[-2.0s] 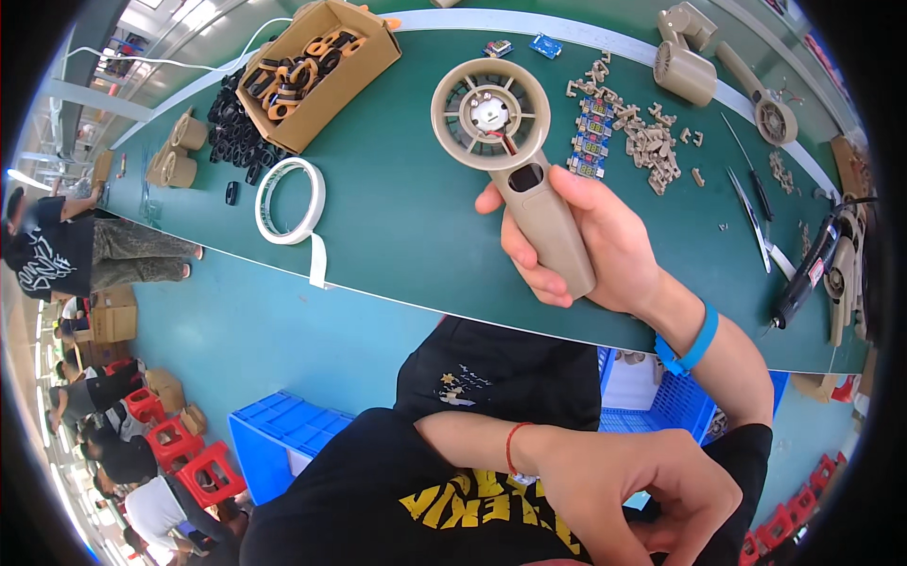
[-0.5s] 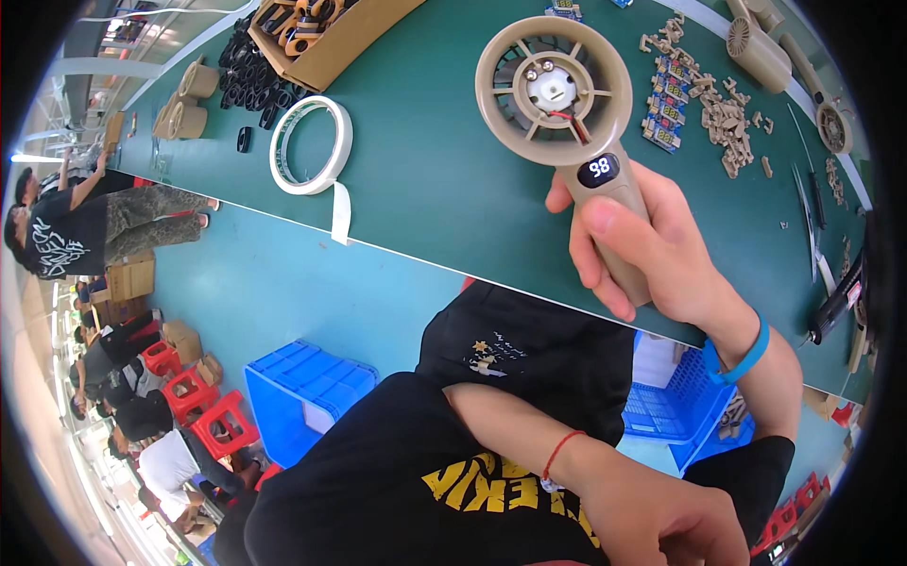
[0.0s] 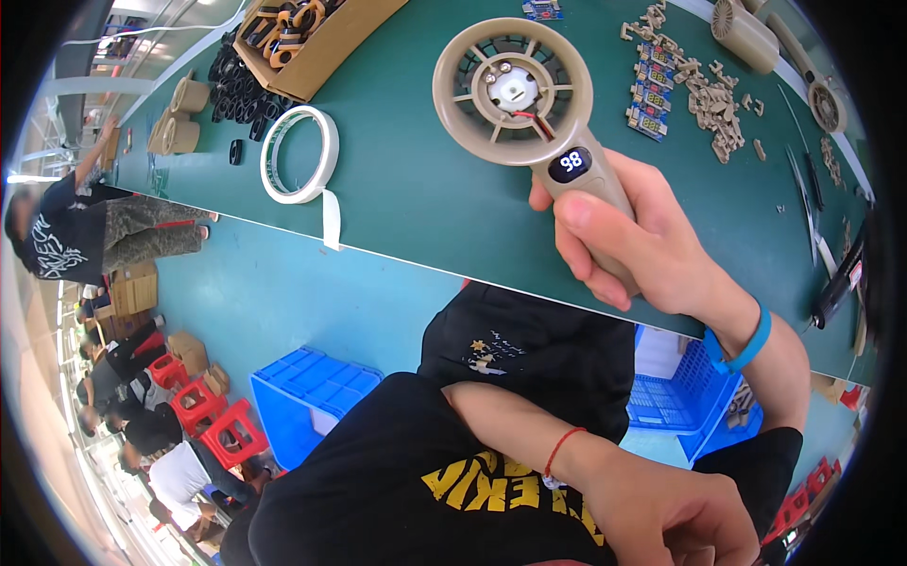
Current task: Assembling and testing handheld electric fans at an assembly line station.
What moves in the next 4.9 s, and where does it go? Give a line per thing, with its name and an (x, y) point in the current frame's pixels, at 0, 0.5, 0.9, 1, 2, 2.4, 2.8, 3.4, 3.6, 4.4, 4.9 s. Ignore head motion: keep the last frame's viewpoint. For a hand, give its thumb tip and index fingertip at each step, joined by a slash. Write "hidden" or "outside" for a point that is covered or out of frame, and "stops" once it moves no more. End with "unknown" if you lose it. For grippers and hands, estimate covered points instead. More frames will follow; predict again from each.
beige handheld fan: (561, 156) (561, 156) (560, 158) (555, 158) (582, 132) (582, 138) (583, 139) (571, 138) (571, 136) (567, 143) (524, 177)
right hand: (565, 196)/(543, 210) (588, 175)/(528, 195) (589, 176)/(522, 193) (583, 172)/(521, 191) (638, 101)/(521, 140) (576, 175)/(524, 169) (578, 173)/(522, 168) (615, 147)/(525, 165) (613, 143)/(520, 163) (607, 151)/(515, 167) (562, 249)/(535, 176)

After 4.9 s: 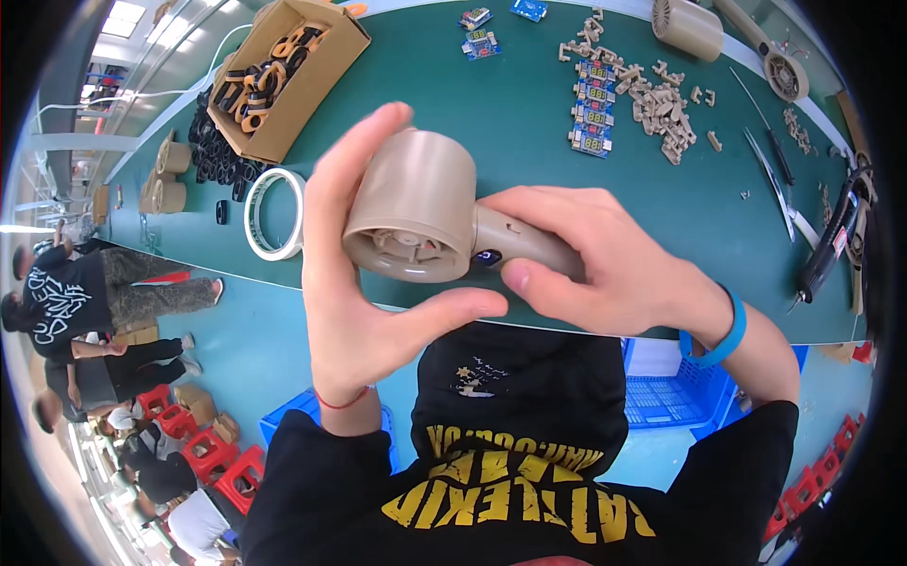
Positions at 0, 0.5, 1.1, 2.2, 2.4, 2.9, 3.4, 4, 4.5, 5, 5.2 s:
beige handheld fan: (461, 224) (473, 240) (440, 275) (470, 247) (470, 202) (482, 195) (496, 174) (496, 178) (491, 188) stops
left hand: (496, 285)/(368, 118) (505, 292)/(446, 139) (504, 280)/(491, 209) (519, 271)/(463, 148) (500, 254)/(394, 135) (505, 250)/(383, 117) (511, 216)/(371, 73) (519, 215)/(370, 78) (510, 233)/(366, 99) (513, 226)/(373, 96) (512, 222)/(372, 101)
right hand: (510, 281)/(477, 217) (534, 279)/(499, 218) (521, 277)/(511, 232) (527, 255)/(498, 197) (518, 234)/(491, 177) (523, 241)/(498, 179) (541, 195)/(492, 178) (541, 201)/(492, 180) (528, 207)/(493, 186) (533, 214)/(493, 191) (535, 213)/(492, 187)

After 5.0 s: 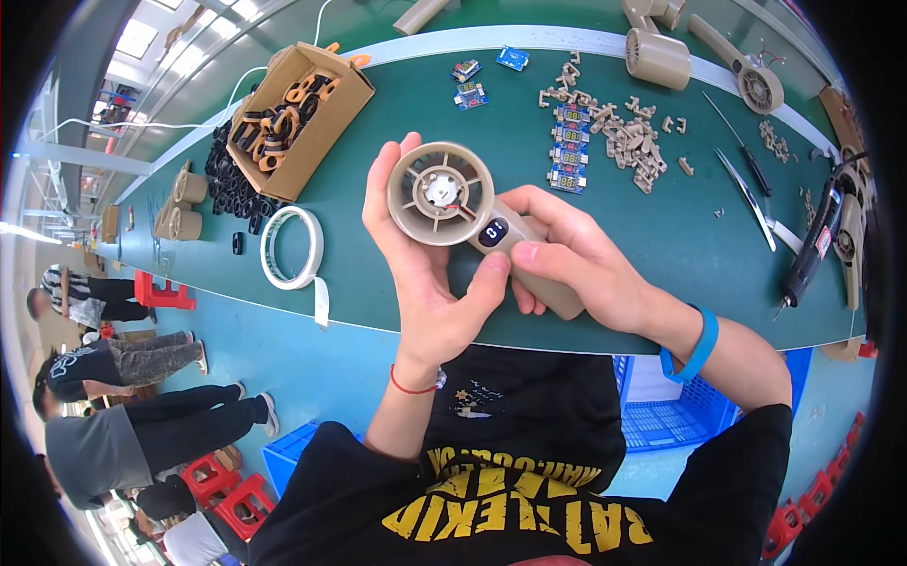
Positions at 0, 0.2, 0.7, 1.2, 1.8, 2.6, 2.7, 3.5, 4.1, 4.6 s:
beige handheld fan: (485, 226) (484, 227) (489, 233) (481, 230) (506, 192) (835, 277) (836, 275) (846, 259) stops
beige handheld fan: (656, 54) (656, 54) (656, 54) (656, 54) (656, 54) (656, 54) (656, 54) (654, 53) (676, 53) (512, 106)
left hand: (500, 258)/(381, 149) (499, 254)/(380, 152) (504, 266)/(381, 157) (490, 264)/(373, 155) (469, 275)/(368, 153) (477, 280)/(453, 166) (491, 280)/(469, 168) (541, 286)/(556, 226) (573, 264)/(577, 156) (433, 183)/outside
right hand: (515, 247)/(484, 228) (516, 246)/(482, 225) (522, 240)/(489, 231) (524, 204)/(484, 229) (563, 172)/(514, 186) (833, 292)/(835, 283) (836, 290)/(839, 282) (674, 62)/(671, 36) (683, 36)/(678, 32) (596, 132)/(556, 136)

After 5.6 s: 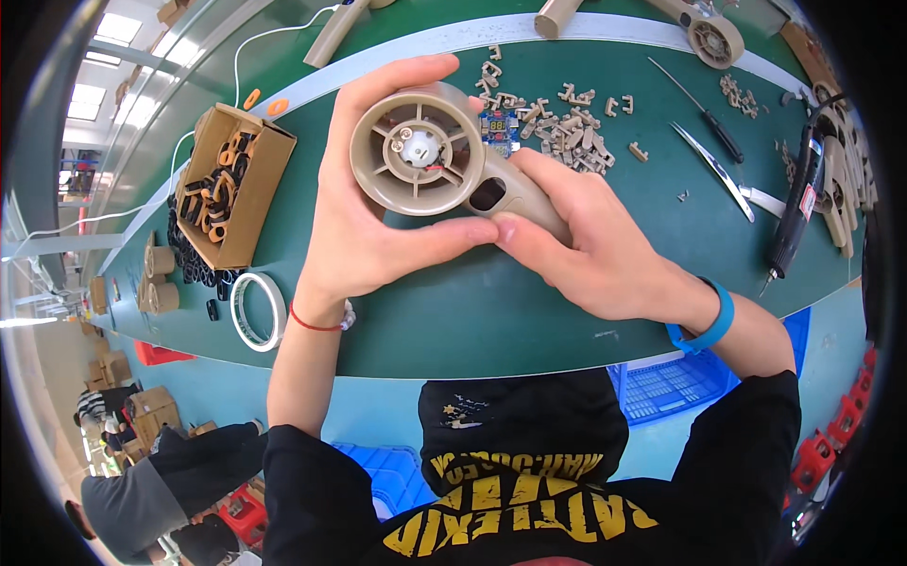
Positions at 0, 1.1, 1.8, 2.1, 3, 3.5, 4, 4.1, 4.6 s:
beige handheld fan: (471, 181) (382, 312) (462, 345) (451, 347) (459, 344) (448, 320) (464, 309) stops
black electric screwdriver: (799, 204) (793, 196) hidden (828, 413) (790, 359) (789, 331) (781, 314) (785, 315) (784, 344)
left hand: (494, 232)/(430, 57) (503, 330)/(511, 285) (602, 346)/(579, 318) (595, 349)/(568, 318) (601, 353)/(567, 309) (566, 313)/(565, 262) (580, 289)/(580, 231) (580, 293)/(581, 229) (583, 294)/(584, 242)
right hand: (496, 227)/(493, 197) (783, 156)/(820, 147) unknown

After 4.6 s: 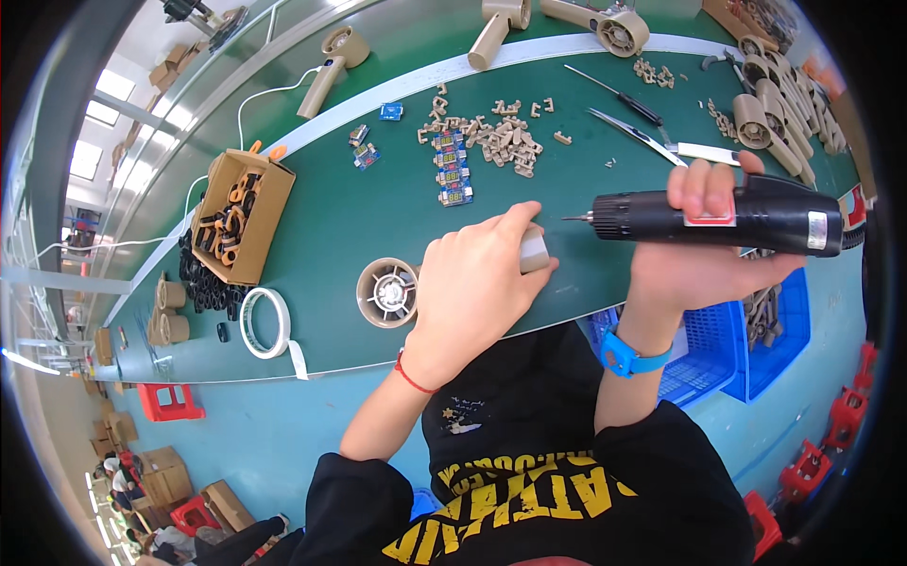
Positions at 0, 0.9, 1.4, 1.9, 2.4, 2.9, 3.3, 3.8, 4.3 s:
black electric screwdriver: (713, 216) (703, 234) (708, 231) (697, 209) (699, 222) (696, 222) (700, 216) (701, 201) (707, 152)
left hand: (542, 263)/(531, 218) (529, 275)/(525, 239) (534, 270)/(529, 235) (545, 279)/(544, 222) (524, 265)/(517, 233) (524, 265)/(516, 233) (524, 268)/(518, 224) (531, 261)/(520, 213) (552, 272)/(533, 228)
right hand: (799, 279)/(747, 151) (781, 227)/(734, 196) (778, 229)/(734, 191) (764, 249)/(701, 152) (764, 228)/(714, 159) (765, 225)/(714, 177) (768, 231)/(718, 168) (774, 250)/(709, 144) (772, 99)/(722, 94)

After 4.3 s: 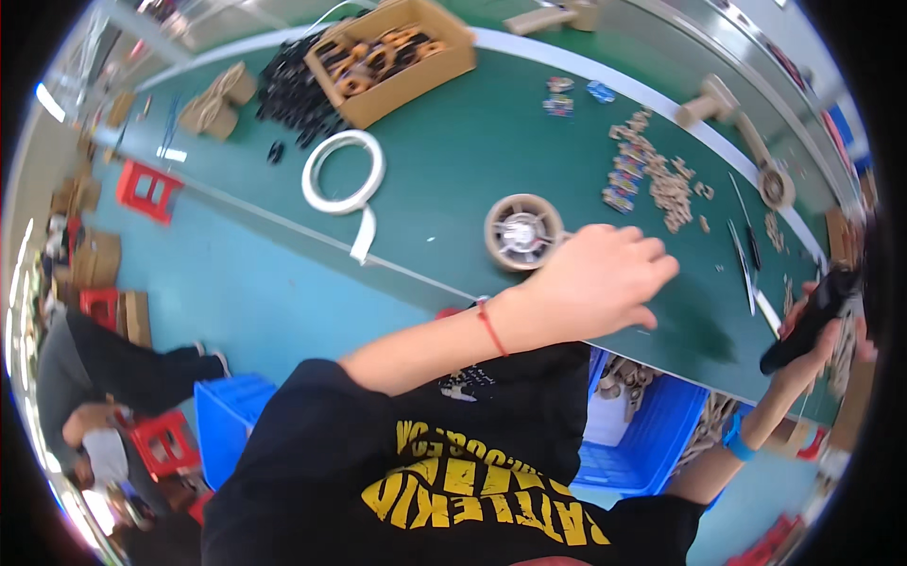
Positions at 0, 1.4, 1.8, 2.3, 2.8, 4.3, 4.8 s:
beige handheld fan: (558, 243) (590, 227) (593, 223) (587, 226) (607, 226) (601, 289) (685, 324)
black electric screwdriver: (811, 320) (749, 322) stops
left hand: (645, 314)/(658, 272) (635, 239)/(619, 239) (633, 232)/(617, 236) (636, 229)/(623, 231) (648, 221)/(635, 220) (622, 222)/(597, 228) (562, 212)/(548, 200)
right hand: (835, 320)/(809, 288) (629, 276)/(661, 295) (634, 277)/(652, 257) (716, 280)/(729, 265) (694, 277)/(702, 250) (601, 261)/(585, 268) (769, 325)/(713, 266)

